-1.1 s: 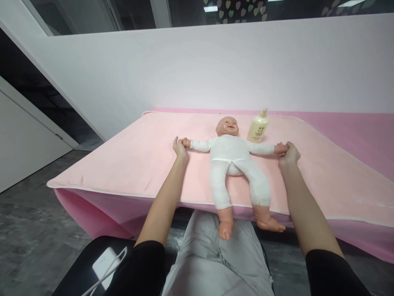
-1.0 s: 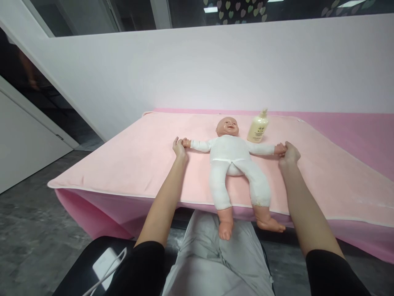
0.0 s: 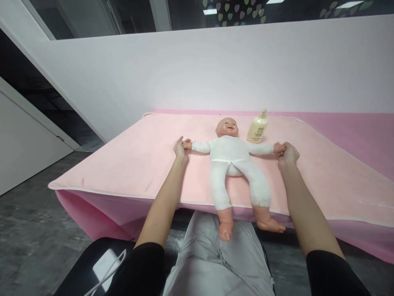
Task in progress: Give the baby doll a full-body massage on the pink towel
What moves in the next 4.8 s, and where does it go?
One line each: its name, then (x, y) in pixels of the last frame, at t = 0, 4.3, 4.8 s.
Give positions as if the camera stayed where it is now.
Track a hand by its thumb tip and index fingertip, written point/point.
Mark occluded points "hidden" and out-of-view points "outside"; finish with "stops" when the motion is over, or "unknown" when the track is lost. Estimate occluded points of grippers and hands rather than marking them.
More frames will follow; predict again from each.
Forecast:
baby doll with white cloth body: (230, 157) (303, 170) (260, 162)
left hand: (183, 141)/(183, 136) (275, 144)/(292, 136) unknown

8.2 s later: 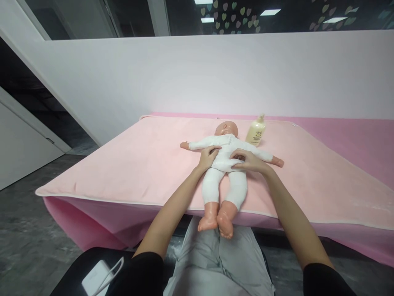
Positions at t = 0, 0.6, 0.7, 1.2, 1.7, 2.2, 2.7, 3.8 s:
left hand: (217, 151)/(222, 149) (224, 158)/(223, 155) (224, 158)/(223, 156) (224, 151)/(227, 152) (224, 153)/(228, 145) (222, 150)/(223, 150) (225, 149)/(232, 140) (223, 145)/(226, 145)
right hand: (231, 167)/(230, 160) (245, 142)/(241, 140) (254, 136)/(252, 133) (233, 154)/(232, 154) (233, 154)/(232, 153) (237, 141)/(240, 130) (234, 144)/(234, 145) (234, 144)/(233, 145)

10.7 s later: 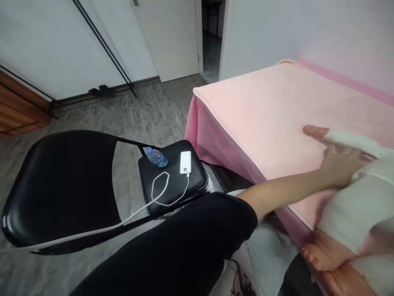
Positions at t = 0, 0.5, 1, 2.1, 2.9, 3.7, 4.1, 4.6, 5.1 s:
baby doll with white cloth body: (379, 185) (355, 185) outside outside (388, 196) (365, 192) (370, 196) stops
left hand: (365, 169)/(371, 162) (363, 155)/(362, 158) (373, 158)/(384, 158) (390, 165)/outside outside outside outside outside outside

